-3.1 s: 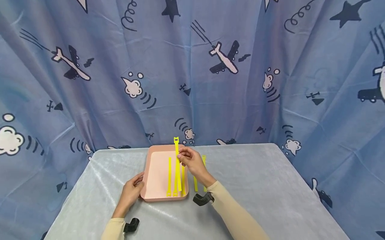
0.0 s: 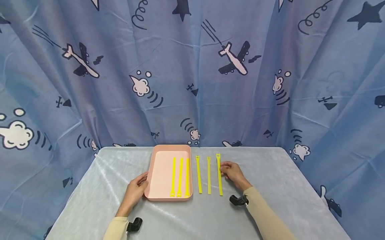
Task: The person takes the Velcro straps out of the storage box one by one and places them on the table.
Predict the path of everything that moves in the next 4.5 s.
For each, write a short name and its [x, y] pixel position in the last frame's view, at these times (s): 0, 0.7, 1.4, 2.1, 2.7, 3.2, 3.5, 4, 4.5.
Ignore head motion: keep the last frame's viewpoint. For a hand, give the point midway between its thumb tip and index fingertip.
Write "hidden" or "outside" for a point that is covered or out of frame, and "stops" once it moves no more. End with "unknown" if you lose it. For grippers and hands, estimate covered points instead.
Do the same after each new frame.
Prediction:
right hand: [226, 166] [226, 166] [223, 166] [212, 166] [205, 165] [196, 163] [191, 163] [185, 167] [182, 169]

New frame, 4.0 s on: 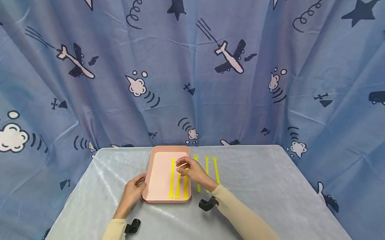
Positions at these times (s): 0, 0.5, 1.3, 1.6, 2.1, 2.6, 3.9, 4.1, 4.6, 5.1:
right hand: [183, 166] [180, 168] [176, 176] [176, 178] [176, 180] [177, 181] [175, 181] [175, 181] [176, 180] [176, 174]

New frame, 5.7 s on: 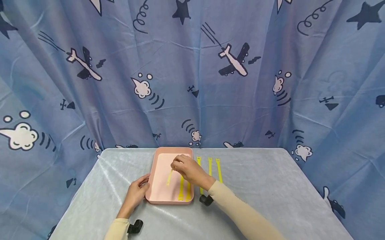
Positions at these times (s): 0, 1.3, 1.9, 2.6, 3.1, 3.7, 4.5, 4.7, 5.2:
yellow Velcro strap: [171, 174] [191, 168] [199, 169] [210, 172] [218, 174] [225, 173] stops
right hand: [179, 169] [196, 159] [205, 161] [217, 163] [226, 165] [234, 165] [237, 167] stops

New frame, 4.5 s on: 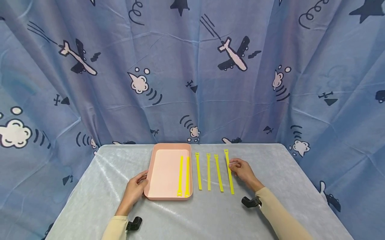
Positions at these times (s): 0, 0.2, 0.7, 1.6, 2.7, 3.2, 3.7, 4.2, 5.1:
right hand: [236, 163] [235, 163] [235, 164] [235, 163] [217, 164] [207, 166] [201, 165] [195, 165] [184, 172]

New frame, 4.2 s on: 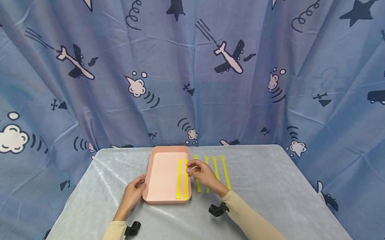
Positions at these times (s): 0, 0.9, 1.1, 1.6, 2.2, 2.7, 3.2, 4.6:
right hand: [193, 167] [182, 174] [182, 177] [181, 180] [181, 181] [183, 182] [182, 182] [179, 183]

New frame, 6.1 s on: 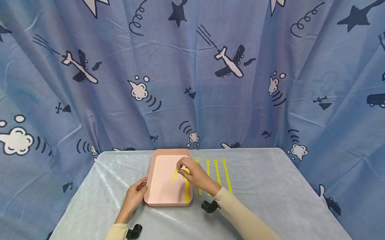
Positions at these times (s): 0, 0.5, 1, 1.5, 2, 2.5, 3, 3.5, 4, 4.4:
yellow Velcro strap: [177, 171] [185, 179] [192, 175] [201, 177] [213, 178] [223, 179] [232, 176] [238, 175] stops
right hand: [184, 171] [191, 165] [198, 164] [208, 165] [219, 166] [229, 167] [238, 164] [243, 163] stops

